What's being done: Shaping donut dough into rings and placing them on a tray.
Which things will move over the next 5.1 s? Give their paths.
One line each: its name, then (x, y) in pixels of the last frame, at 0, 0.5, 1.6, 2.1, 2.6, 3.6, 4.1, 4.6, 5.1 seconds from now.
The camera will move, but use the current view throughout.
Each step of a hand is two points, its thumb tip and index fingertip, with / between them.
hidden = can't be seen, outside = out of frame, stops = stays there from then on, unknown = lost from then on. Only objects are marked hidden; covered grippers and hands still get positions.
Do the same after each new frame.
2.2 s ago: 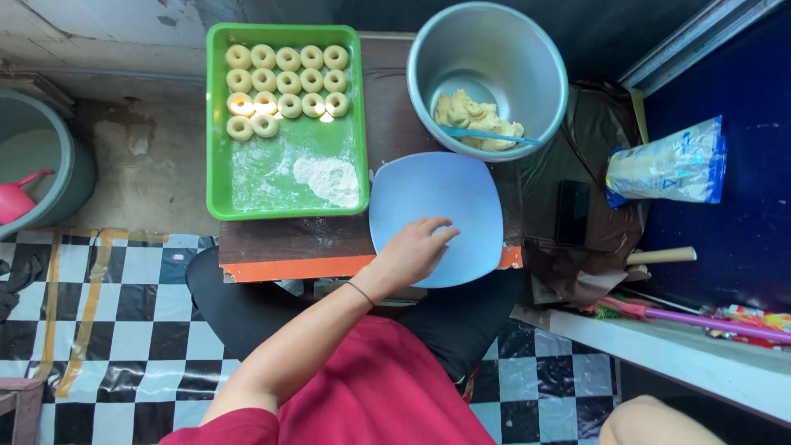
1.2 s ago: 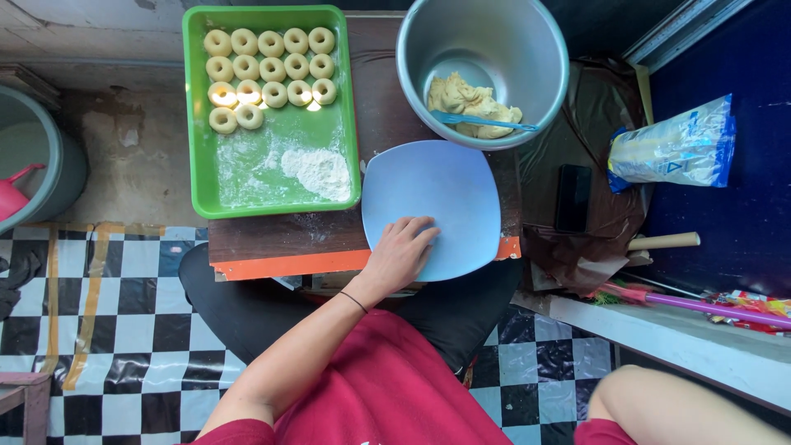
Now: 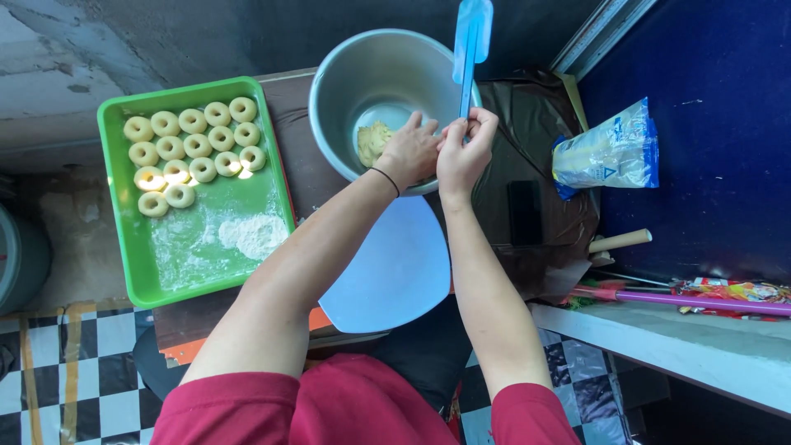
blue plastic spatula: (471, 56) (496, 60) (434, 120) (404, 137) (405, 130) (391, 129) stops
large lump of dough: (377, 142) (391, 147) (393, 151) (385, 145) (391, 136) stops
small piece of dough: hidden hidden hidden (421, 88) (391, 32) (350, 297) (360, 301) (348, 308) (356, 316)
left hand: (451, 148)/(449, 130) (401, 132)/(407, 112) (423, 109)/(418, 99) (424, 86)/(418, 88) (394, 38)/(379, 32) (345, 304)/(347, 284) (348, 311)/(354, 302) (348, 319)/(342, 286) (349, 322)/(351, 302)
right hand: (430, 119)/(429, 114) (472, 128)/(485, 107) (417, 147)/(409, 150) (398, 159)/(385, 156) (419, 161)/(422, 148) (361, 296)/(359, 281) (368, 301)/(372, 280) (355, 314)/(356, 302) (373, 306)/(374, 297)

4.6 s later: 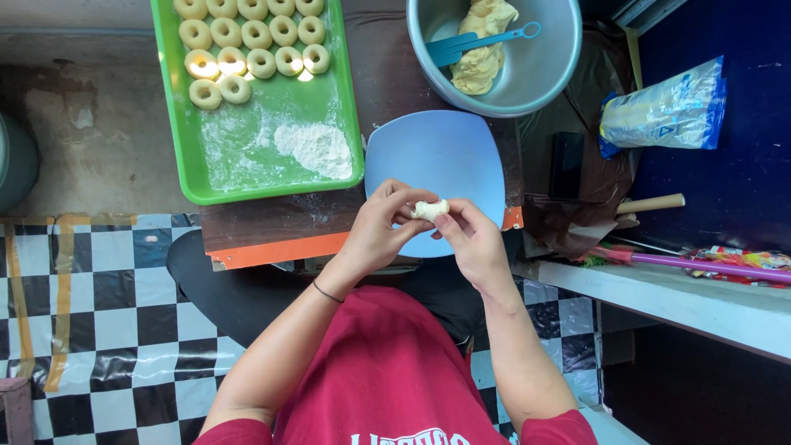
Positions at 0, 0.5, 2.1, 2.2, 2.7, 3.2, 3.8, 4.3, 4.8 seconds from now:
small piece of dough: (430, 210) (439, 218) (423, 204) (426, 200) (434, 190) (434, 183) (438, 170) (437, 174) (449, 174)
left hand: (429, 221)/(427, 188) (434, 222)/(432, 206) (428, 209)/(425, 197) (428, 211)/(426, 194) (437, 204)/(430, 182) (430, 190)/(428, 172) (427, 207)/(435, 175) (426, 195)/(421, 163) (433, 181)/(448, 157)
right hand: (439, 215)/(434, 208) (458, 209)/(457, 202) (626, 289)/(626, 233) (577, 255)/(576, 209) (437, 189)/(439, 175) (440, 181)/(435, 177) (438, 199)/(442, 171) (439, 197)/(448, 167) (421, 224)/(432, 190)

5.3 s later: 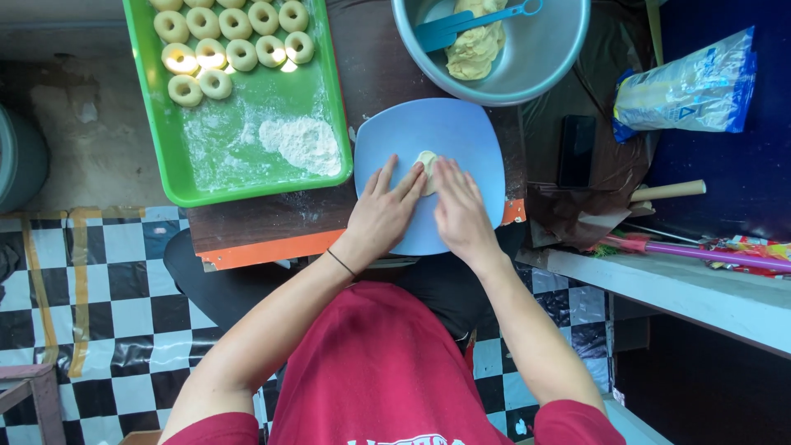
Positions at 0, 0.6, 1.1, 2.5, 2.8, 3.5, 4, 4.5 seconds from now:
small piece of dough: (426, 169) (421, 181) (421, 181) (421, 181) (421, 181) (421, 181) (416, 181) (411, 186)
left hand: (406, 205)/(424, 173) (398, 232)/(405, 227) (391, 246)/(396, 252) (413, 266)/(417, 270) (411, 254)/(410, 270) (400, 246)/(418, 247) (408, 208)/(405, 176) (405, 195)/(406, 195)
right hand: (439, 201)/(429, 167) (427, 230)/(415, 224) (421, 241)/(410, 240) (412, 251)/(406, 247) (425, 242)/(416, 237) (470, 213)/(465, 216) (418, 182)/(428, 170) (414, 204)/(412, 197)

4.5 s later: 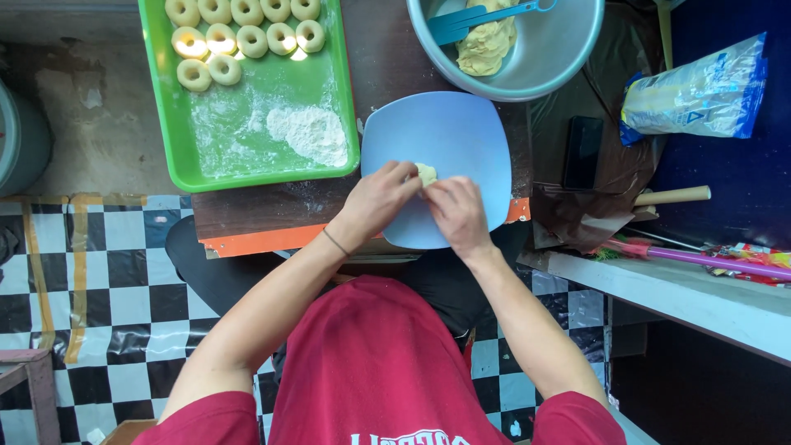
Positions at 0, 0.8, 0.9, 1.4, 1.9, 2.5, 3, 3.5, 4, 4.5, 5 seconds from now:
small piece of dough: (425, 176) (428, 178) (427, 176) (426, 174) (428, 165) (430, 161) (447, 175) (434, 164) (432, 192) (436, 205) (435, 215)
left hand: (418, 184)/(419, 185) (421, 190)/(416, 189) (418, 186)/(414, 185) (419, 185)/(421, 169) (421, 164)/(415, 162) (423, 184)/(417, 145) (433, 180)/(440, 170) (428, 187)/(422, 172) (429, 203)/(427, 166) (433, 222)/(438, 178) (432, 224)/(431, 203)
right hand: (426, 194)/(424, 187) (428, 196)/(429, 181) (429, 189)/(428, 181) (426, 195)/(431, 171) (437, 173)/(434, 158) (431, 176)/(439, 153) (454, 177)/(455, 161) (438, 183)/(449, 168) (447, 197)/(451, 185) (449, 214)/(453, 191) (450, 219)/(457, 207)

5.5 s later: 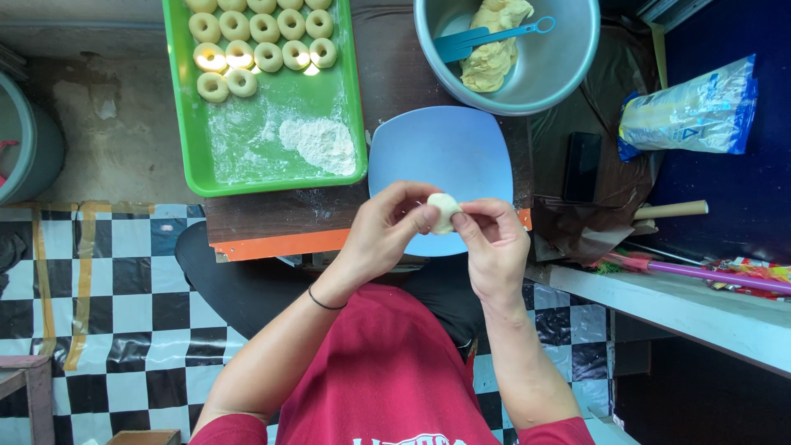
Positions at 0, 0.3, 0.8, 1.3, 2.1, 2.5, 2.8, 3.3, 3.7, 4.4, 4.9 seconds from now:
small piece of dough: (442, 211) (442, 209) (445, 213) (445, 179) (432, 182) (433, 184) (430, 183) (427, 176) (426, 172) stops
left hand: (440, 219)/(441, 207) (438, 218)/(439, 205) (433, 215)/(437, 199) (378, 219)/(371, 213) (385, 209)/(378, 205) (384, 208)/(377, 205) (383, 207)/(376, 205) (382, 211)/(376, 207) (381, 214)/(375, 205) (383, 210)/(374, 196) (380, 202)/(373, 194)
right hand: (439, 223)/(447, 203) (443, 226)/(450, 205) (450, 218)/(453, 197) (452, 176)/(449, 163) (432, 192)/(440, 197) (430, 191)/(439, 197) (430, 192)/(440, 197) (428, 186)/(439, 191) (424, 189)/(433, 192) (415, 185)/(430, 188) (432, 181)/(436, 186)

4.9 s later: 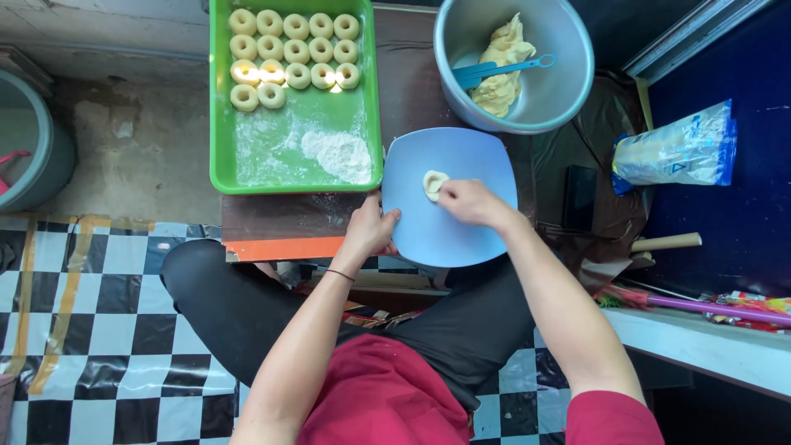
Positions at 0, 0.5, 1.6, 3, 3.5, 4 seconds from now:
small piece of dough: (435, 185) (456, 165) (439, 213) (424, 216) (426, 228) (427, 221)
left hand: (396, 212)/(388, 207) (398, 212)/(388, 207) (443, 221)/(439, 212) (428, 216)/(423, 204) (429, 230)/(426, 219) (430, 222)/(426, 212)
right hand: (445, 194)/(448, 201) (454, 172)/(451, 157) (449, 220)/(448, 207) unknown

